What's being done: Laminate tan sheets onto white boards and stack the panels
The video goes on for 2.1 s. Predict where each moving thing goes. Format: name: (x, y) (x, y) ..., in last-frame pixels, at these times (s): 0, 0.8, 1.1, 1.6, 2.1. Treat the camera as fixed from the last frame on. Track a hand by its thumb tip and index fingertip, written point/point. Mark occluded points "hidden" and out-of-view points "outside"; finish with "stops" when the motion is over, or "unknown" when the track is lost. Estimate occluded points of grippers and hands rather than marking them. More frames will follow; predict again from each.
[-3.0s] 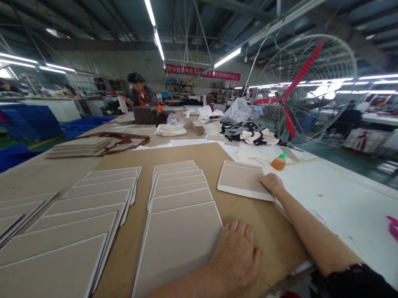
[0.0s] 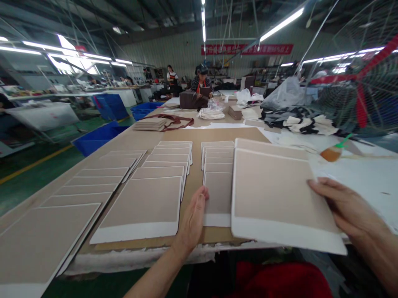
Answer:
tan laminated white board: (280, 197) (242, 230) stops
tan laminated white board: (271, 149) (232, 186) stops
left hand: (200, 195)/(204, 188) (212, 216)/(206, 200) (213, 215)/(206, 198) (213, 217)/(206, 198) (213, 217)/(202, 196)
right hand: (308, 182)/(311, 184) (261, 206)/(262, 203) (266, 210)/(265, 204) (286, 248)/(279, 235) (279, 211)/(272, 206)

